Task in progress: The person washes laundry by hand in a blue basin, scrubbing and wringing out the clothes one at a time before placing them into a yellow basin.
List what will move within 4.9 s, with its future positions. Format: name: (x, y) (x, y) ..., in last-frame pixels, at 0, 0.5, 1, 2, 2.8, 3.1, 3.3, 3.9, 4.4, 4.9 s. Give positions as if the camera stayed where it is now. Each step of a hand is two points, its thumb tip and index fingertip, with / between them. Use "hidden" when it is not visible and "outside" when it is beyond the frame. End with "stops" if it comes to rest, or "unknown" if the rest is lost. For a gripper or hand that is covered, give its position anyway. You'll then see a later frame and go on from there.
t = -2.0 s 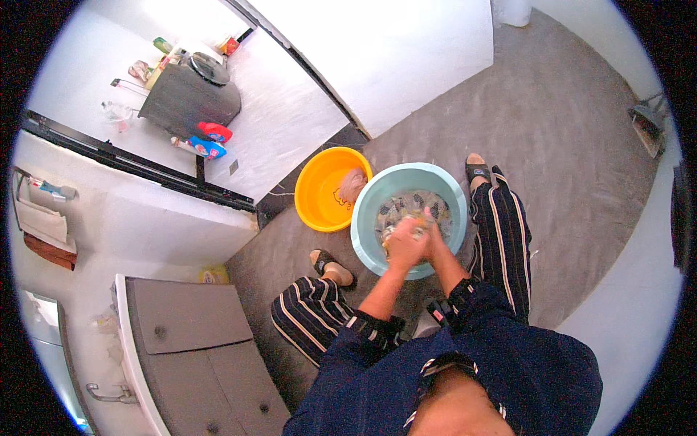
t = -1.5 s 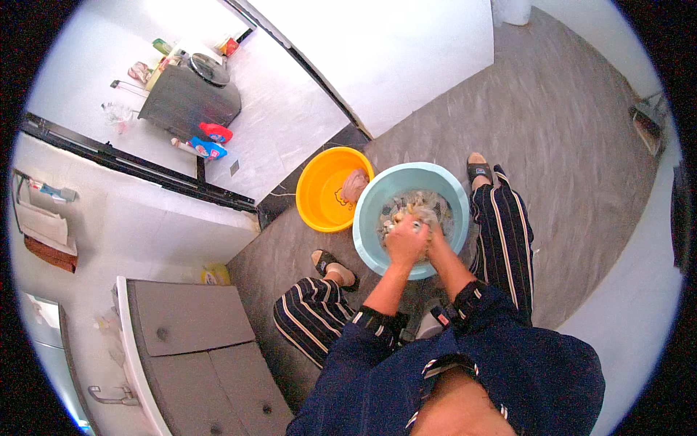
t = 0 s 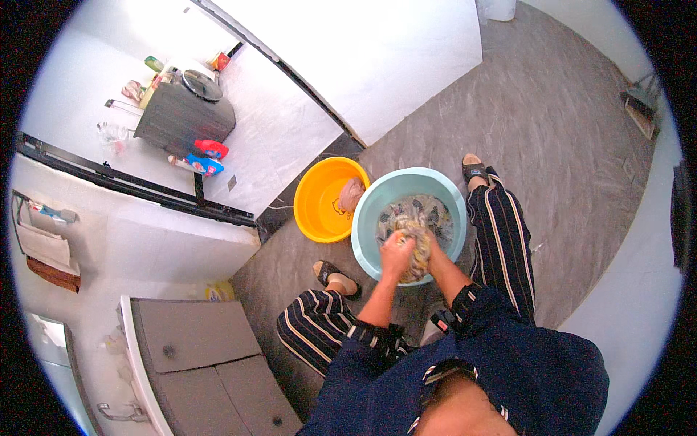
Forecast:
orange and grey patterned garment: (416, 246) (437, 223) (437, 227) (427, 241) (414, 228) (408, 224) (410, 236) (406, 242) (404, 244) (410, 254)
left hand: (413, 239)/(409, 233) (432, 234)/(419, 229) (426, 233)/(417, 227) (424, 248)/(412, 231) (421, 232)/(400, 205) (412, 227)/(390, 197) (412, 240)/(402, 218) (403, 225)/(395, 232) (394, 215)/(387, 216) (416, 223)/(404, 219)
right hand: (415, 220)/(402, 222) (424, 215)/(411, 214) (429, 211)/(419, 210) (428, 240)/(435, 241) (410, 214)/(413, 211) (404, 204)/(407, 195) (412, 208)/(410, 208) (409, 212)/(400, 219) (409, 207)/(401, 210) (410, 210)/(403, 217)

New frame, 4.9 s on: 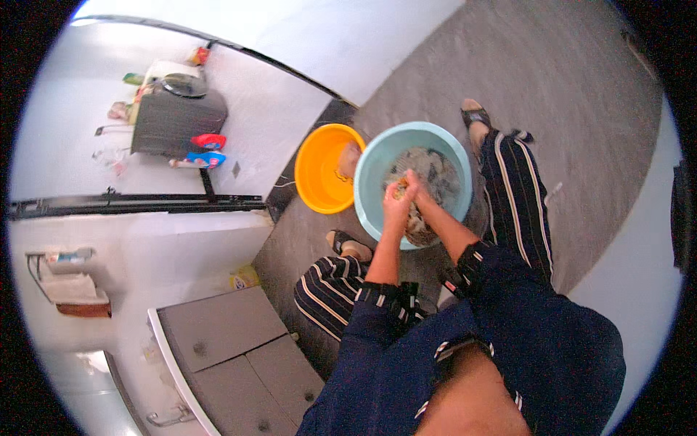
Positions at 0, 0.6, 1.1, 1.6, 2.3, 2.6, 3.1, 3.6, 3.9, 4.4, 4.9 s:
orange and grey patterned garment: (414, 216) (398, 220) (400, 210) (412, 198) (400, 204) (395, 199) (390, 201) (393, 194) (391, 195) (408, 197) (397, 200)
left hand: (414, 185)/(404, 181) (395, 198)/(389, 198) (389, 186)/(385, 182) (414, 192)/(406, 187) (375, 175)/(382, 177) (351, 186)/(359, 186) (337, 194)/(352, 186) (365, 206)/(371, 208) (376, 206)/(386, 202) (414, 205)/(411, 213) (377, 193)/(391, 188)
right hand: (408, 171)/(404, 179) (409, 183)/(399, 188) (403, 173)/(392, 179) (416, 167)/(407, 175) (403, 163)/(401, 167) (427, 157)/(432, 153) (401, 207)/(399, 201) (402, 166)/(381, 171) (413, 165)/(389, 167) (408, 178)/(394, 190) (393, 178)/(386, 180)

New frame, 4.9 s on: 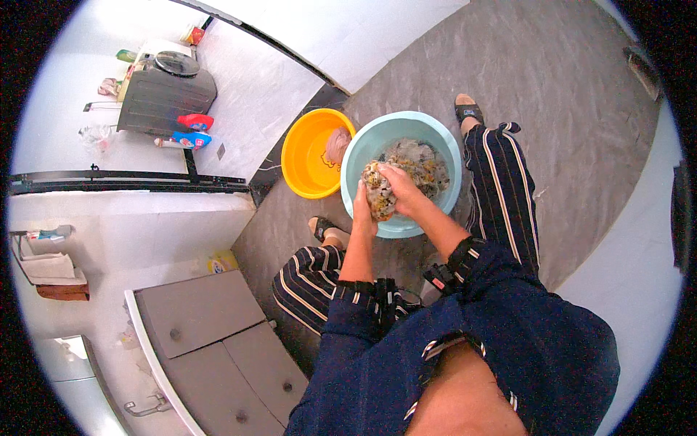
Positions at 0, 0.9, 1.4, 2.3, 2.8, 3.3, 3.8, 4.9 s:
orange and grey patterned garment: (381, 190) (378, 198) (384, 197) (400, 179) (406, 175) (414, 178) (414, 171) (401, 184)
left hand: (361, 182)/(376, 178) (369, 197)/(367, 200) (362, 181)/(369, 174) (398, 195)/(385, 178) (394, 184)/(385, 184) (390, 175)/(383, 179) (388, 180)/(389, 174) (390, 183)/(380, 176)
right hand: (380, 167)/(371, 169) (373, 166)/(368, 166) (375, 180)/(370, 169) (412, 167)/(393, 167) (394, 177)/(381, 176) (396, 173)/(384, 171) (406, 167)/(385, 170) (412, 165)/(397, 164)

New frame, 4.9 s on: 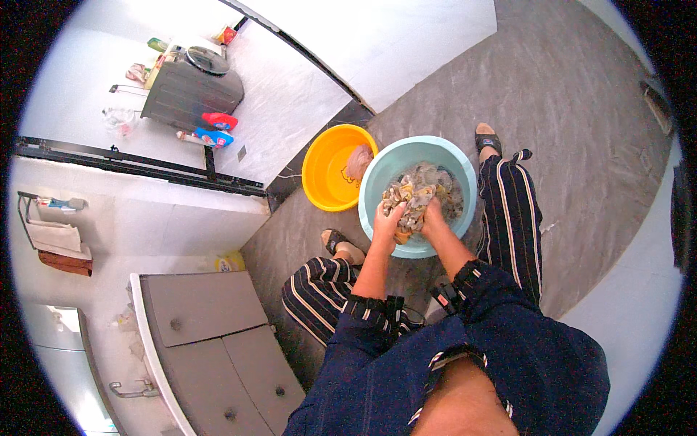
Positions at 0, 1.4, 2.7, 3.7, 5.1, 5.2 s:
orange and grey patterned garment: (412, 207) (424, 198) (424, 202) (386, 199) (428, 204) (409, 212)
left hand: (402, 206)/(392, 198) (434, 211)/(426, 196) (428, 214)/(419, 203) (384, 196)/(379, 182) (422, 212)/(413, 200) (402, 211)/(395, 202)

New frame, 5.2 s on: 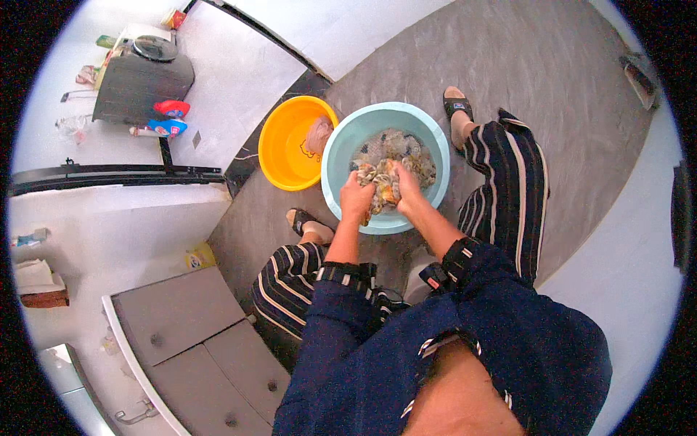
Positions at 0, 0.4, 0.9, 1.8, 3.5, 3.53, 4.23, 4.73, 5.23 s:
orange and grey patterned garment: (382, 183) (403, 176) (410, 182) (404, 172) (378, 182) (374, 189) (395, 169) (387, 170) (378, 171)
left hand: (374, 183)/(366, 173) (389, 184)/(380, 180) (386, 186)/(385, 187) (415, 181)/(402, 166) (382, 169)/(371, 158) (381, 176)/(369, 164) (413, 184)/(400, 173) (397, 177)/(383, 170) (385, 179)/(369, 169)
right hand: (398, 163)/(388, 165) (416, 160)/(432, 156) (410, 175)/(413, 174) (397, 147)/(380, 159) (378, 150)/(371, 154) (373, 154)/(366, 158) (397, 149)/(386, 150) (395, 146)/(381, 154) (385, 148)/(378, 154)

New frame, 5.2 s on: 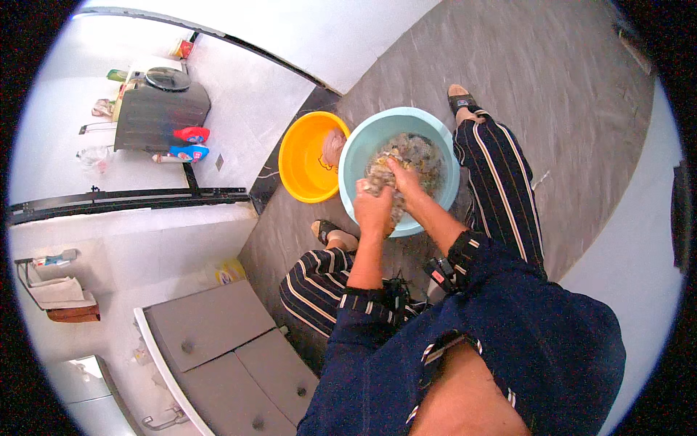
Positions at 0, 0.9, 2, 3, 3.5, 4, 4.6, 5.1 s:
orange and grey patterned garment: (386, 182) (382, 191) (401, 186) (384, 193) (399, 176) (373, 183) (380, 194) (397, 192)
left hand: (391, 189)/(375, 182) (390, 192)/(376, 169) (408, 199)/(387, 175) (382, 216)/(374, 187) (386, 196)/(374, 169) (363, 191)/(352, 174) (357, 187)/(367, 176) (371, 186)/(383, 175)
right hand: (390, 160)/(385, 166) (371, 152)/(360, 160) (372, 155)/(355, 163) (374, 145)/(362, 160) (391, 144)/(377, 149) (378, 151)/(367, 159) (384, 148)/(368, 154) (402, 151)/(389, 159)

